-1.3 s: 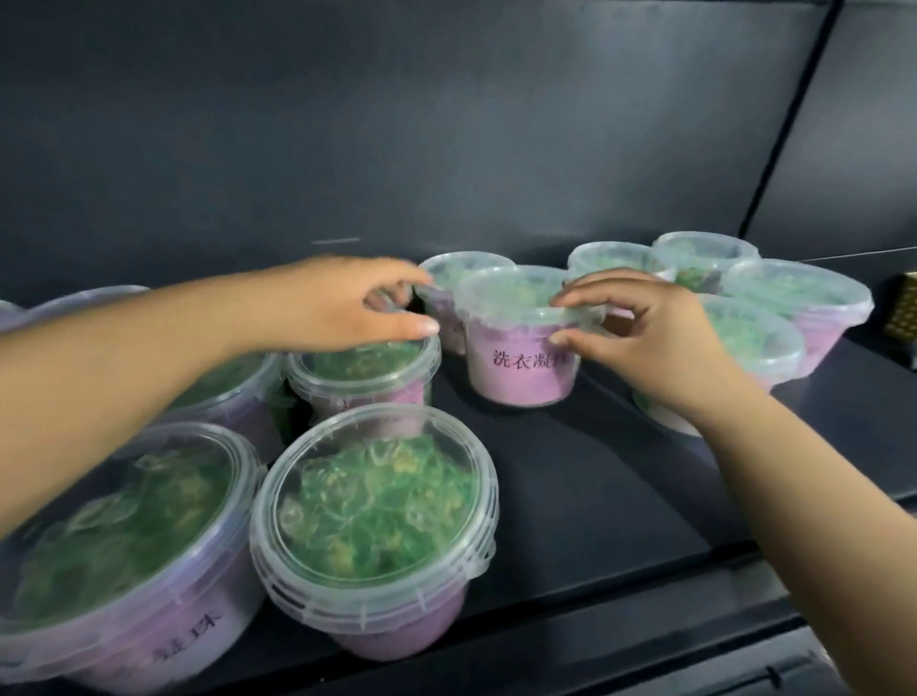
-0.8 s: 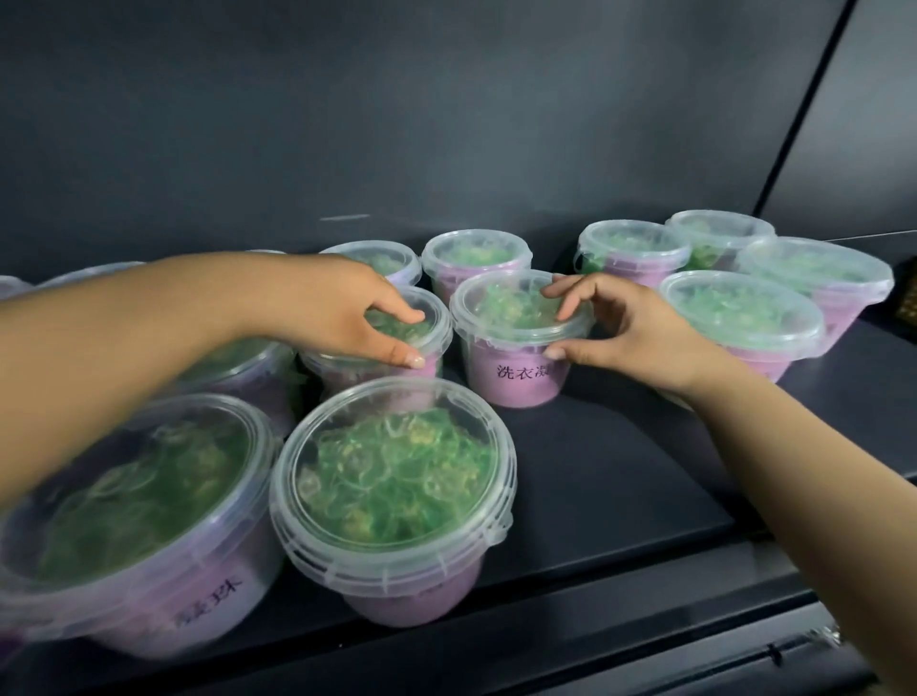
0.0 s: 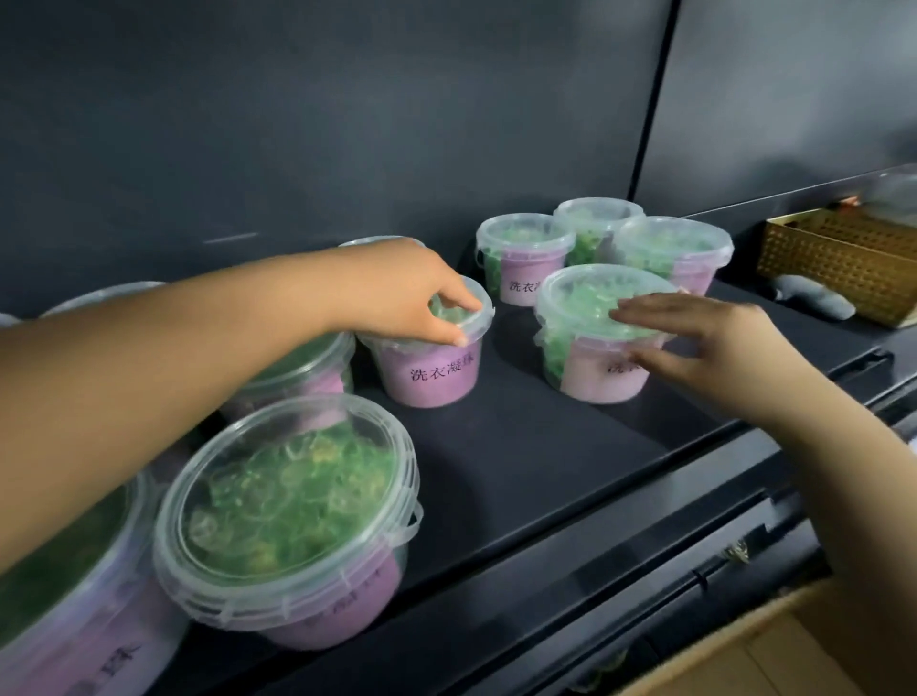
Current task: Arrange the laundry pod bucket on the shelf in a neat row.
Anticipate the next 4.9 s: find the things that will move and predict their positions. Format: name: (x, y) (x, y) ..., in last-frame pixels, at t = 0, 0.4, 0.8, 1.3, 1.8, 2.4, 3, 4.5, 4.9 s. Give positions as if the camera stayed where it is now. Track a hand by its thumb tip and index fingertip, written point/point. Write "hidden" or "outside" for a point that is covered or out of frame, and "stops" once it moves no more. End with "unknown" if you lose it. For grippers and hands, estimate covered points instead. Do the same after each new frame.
clear laundry pod bucket with pink label: (427, 344) (422, 340) (444, 320) (423, 324) stops
clear laundry pod bucket with pink label: (602, 333) (524, 426) (495, 425) (477, 414) stops
clear laundry pod bucket with pink label: (523, 258) (523, 258) (523, 258) (523, 258) (537, 253) (488, 262) (482, 259) (500, 251) (500, 251)
clear laundry pod bucket with pink label: (671, 258) (671, 258) (671, 258) (671, 258) (665, 261) (615, 277) (563, 283) (548, 297) (583, 290)
clear laundry pod bucket with pink label: (596, 231) (596, 231) (596, 231) (596, 231) (596, 231) (596, 231) (596, 231) (696, 303) (682, 350)
left hand: (475, 329)/(492, 300) (479, 313)/(463, 335) (475, 392)/(486, 309) (523, 291)/(495, 304) (563, 247)/(549, 225) (511, 253)/(495, 238) (506, 227)/(478, 251) (576, 317)/(598, 265) (616, 296)/(611, 274)
right hand: (623, 362)/(605, 313) (587, 465)/(551, 379) (550, 457)/(516, 379) (627, 355)/(607, 335) (657, 287)/(674, 253) (627, 287)/(622, 276) (586, 304)/(577, 265) (729, 308)/(717, 279) (716, 397)/(701, 313)

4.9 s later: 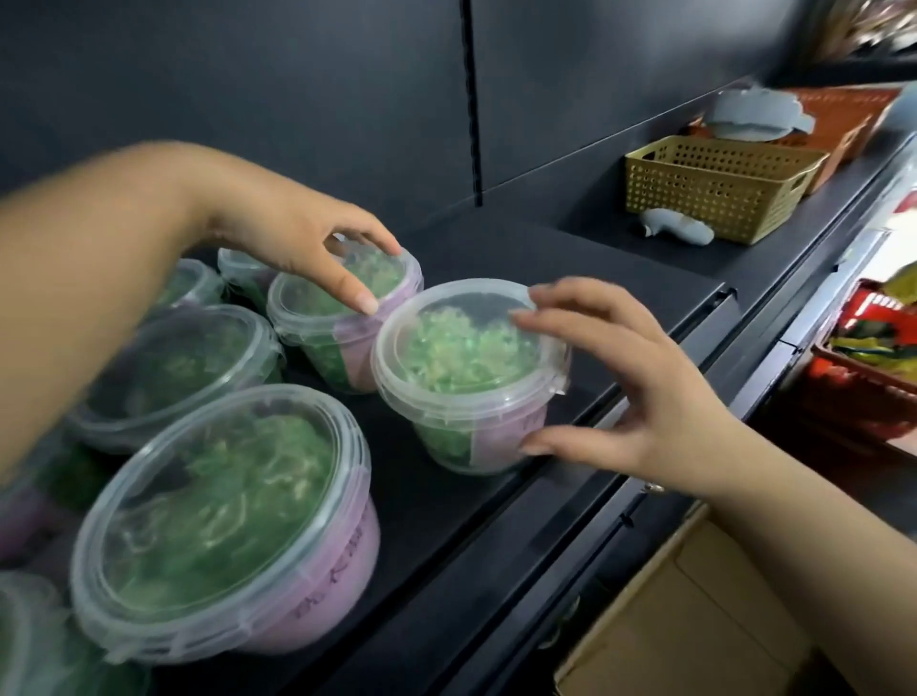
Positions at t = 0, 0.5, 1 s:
clear laundry pod bucket with pink label: (345, 319) (350, 309) (361, 303)
clear laundry pod bucket with pink label: (471, 377) (446, 401) (451, 405)
left hand: (374, 326)/(415, 273) (344, 330)/(382, 282) (346, 325)/(364, 301)
right hand: (521, 429)/(499, 316) (492, 429)/(483, 302) (517, 411)/(475, 308)

